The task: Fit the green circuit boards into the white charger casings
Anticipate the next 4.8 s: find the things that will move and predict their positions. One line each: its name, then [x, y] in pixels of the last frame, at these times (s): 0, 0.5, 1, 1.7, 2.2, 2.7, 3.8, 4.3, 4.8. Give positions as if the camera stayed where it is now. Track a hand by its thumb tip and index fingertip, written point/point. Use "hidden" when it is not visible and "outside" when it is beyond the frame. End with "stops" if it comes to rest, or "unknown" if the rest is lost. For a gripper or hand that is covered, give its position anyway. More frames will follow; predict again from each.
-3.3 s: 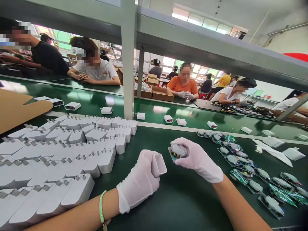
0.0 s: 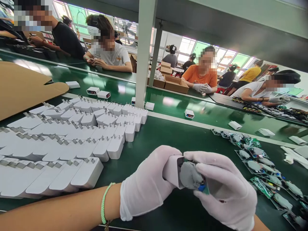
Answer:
white charger casing: [173, 171] [173, 171] [173, 172] [165, 168] [161, 166] [145, 133] [136, 102] stops
green circuit board: [192, 176] [190, 175] [182, 174] [181, 179] [171, 169] [181, 143] hidden hidden hidden
white charger casing: hidden hidden hidden hidden hidden hidden hidden [97, 175] [171, 186]
right hand: [198, 182]/[195, 169] [193, 182]/[195, 169] [186, 184]/[182, 166] [188, 178]/[164, 152] [185, 158]/[165, 139] [177, 144]/[176, 125] [182, 141]/[177, 131] [184, 141]/[180, 131] [228, 137]/[236, 131]

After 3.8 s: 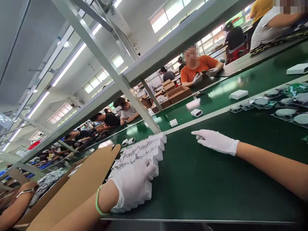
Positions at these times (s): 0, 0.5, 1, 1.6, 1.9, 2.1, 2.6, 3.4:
white charger casing: hidden [152, 188] [196, 180] [186, 164] [180, 158] [181, 158] [182, 159] [178, 161]
green circuit board: hidden hidden [264, 100] [241, 105] [195, 147] [194, 150] [192, 156] [188, 161]
right hand: [199, 139]/[192, 133] [201, 138]/[193, 132] [250, 107]/[255, 96] [232, 110]/[235, 105] [196, 152]/[191, 140] [196, 160]/[190, 145] [193, 169]/[185, 150] [191, 177]/[178, 145]

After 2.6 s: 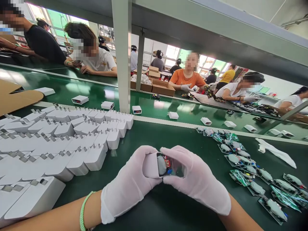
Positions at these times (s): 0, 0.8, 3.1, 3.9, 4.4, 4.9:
white charger casing: [153, 166] [155, 172] hidden [151, 111] stops
green circuit board: [166, 165] [162, 172] hidden hidden hidden hidden
white charger casing: hidden hidden hidden [44, 212] [158, 218] [155, 195]
green circuit board: hidden hidden hidden hidden [209, 133] [203, 133]
left hand: [159, 175]/[153, 156] [162, 183]/[159, 158] unknown
right hand: [160, 180]/[159, 153] [167, 203]/[158, 146] [165, 150]/[162, 136] [167, 148]/[163, 139] [207, 136]/[212, 129] [200, 134]/[204, 133]

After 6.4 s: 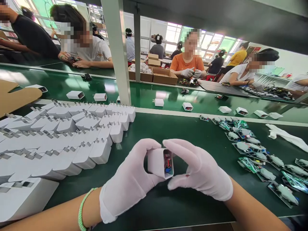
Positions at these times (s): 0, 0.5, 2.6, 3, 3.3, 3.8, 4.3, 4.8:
white charger casing: [159, 163] [162, 168] [52, 83] stops
white charger casing: hidden hidden hidden [121, 143] [139, 149] [170, 167] [168, 162] [155, 145]
green circuit board: [204, 118] [204, 118] [204, 118] [204, 118] [204, 118] [204, 117] [185, 119] [175, 141]
left hand: [160, 167]/[158, 151] [167, 173]/[163, 152] [149, 112]/[162, 105] [115, 144]/[125, 134] [130, 149]/[137, 141] [168, 171]/[163, 161] [172, 170]/[167, 156] [167, 155]/[163, 138]
right hand: [169, 192]/[164, 144] [172, 170]/[155, 141] [171, 138]/[169, 132] [172, 138]/[168, 130] [174, 134]/[172, 128] [202, 119]/[205, 115] [182, 121]/[182, 117] [172, 154]/[171, 130]

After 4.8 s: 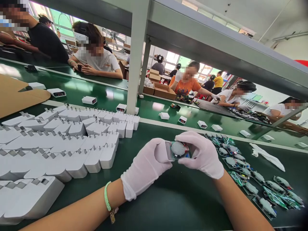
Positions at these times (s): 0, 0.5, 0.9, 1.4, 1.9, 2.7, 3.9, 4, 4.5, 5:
white charger casing: [163, 152] [163, 154] [167, 160] [165, 158] [151, 151] [154, 109] [137, 109] stops
green circuit board: [179, 150] [177, 154] [174, 160] [174, 160] [162, 153] hidden hidden hidden hidden hidden
white charger casing: hidden hidden hidden hidden hidden hidden [145, 131] [151, 133] [169, 172] [171, 162]
left hand: [169, 162]/[167, 147] [169, 164]/[167, 149] [175, 168]/[171, 147] [171, 164]/[173, 147] [162, 157]/[165, 142] [177, 116]/[174, 112] [152, 133]/[150, 128] [155, 137]/[153, 130] [171, 182]/[166, 167] [174, 171]/[168, 160]
right hand: [176, 161]/[176, 141] [177, 169]/[174, 149] [185, 173]/[173, 129] [177, 165]/[162, 135] [178, 147]/[164, 128] [156, 150]/[155, 138] [164, 145]/[162, 137] [166, 143]/[165, 136] [207, 139]/[212, 136] unknown

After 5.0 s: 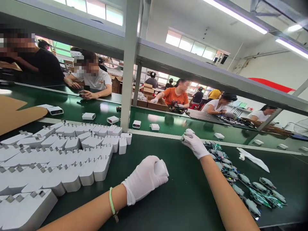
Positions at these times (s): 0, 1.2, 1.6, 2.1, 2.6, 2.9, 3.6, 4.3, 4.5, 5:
white charger casing: [161, 169] [155, 156] [155, 156] [153, 154] [150, 169] [152, 170] [156, 180] [156, 180] [174, 148] hidden
green circuit board: hidden [162, 143] [161, 146] [162, 152] [161, 168] [157, 170] [162, 178] [158, 184] [177, 148] hidden
left hand: [164, 177]/[159, 167] [161, 164]/[155, 154] [161, 166]/[155, 157] [161, 166]/[155, 150] [156, 177]/[153, 159] [157, 179]/[154, 159] [160, 184]/[163, 169] [148, 184]/[162, 179] [172, 149]/[178, 146] unknown

